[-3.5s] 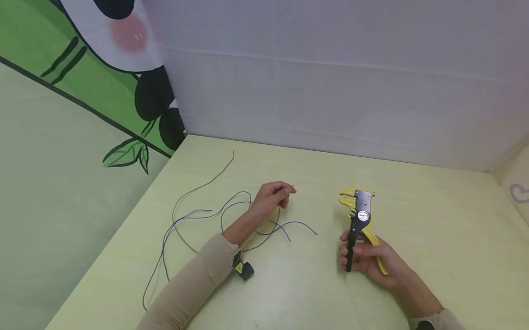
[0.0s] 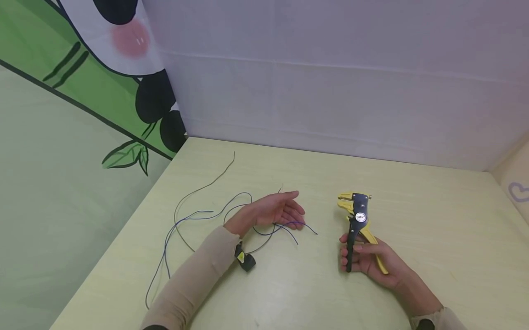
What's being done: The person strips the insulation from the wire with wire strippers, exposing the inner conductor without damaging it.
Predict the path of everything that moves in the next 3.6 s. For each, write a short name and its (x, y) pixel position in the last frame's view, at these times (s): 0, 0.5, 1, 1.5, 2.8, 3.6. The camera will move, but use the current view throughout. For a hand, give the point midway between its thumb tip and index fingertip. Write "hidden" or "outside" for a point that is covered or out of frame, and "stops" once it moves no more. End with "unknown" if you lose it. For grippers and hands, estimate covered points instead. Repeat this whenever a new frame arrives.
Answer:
yellow and black wire stripper: (360, 225) (360, 225) (360, 225) (359, 225) (348, 233) (349, 232)
left hand: (294, 204) (297, 214) (296, 216) (297, 218) (297, 203) (308, 203)

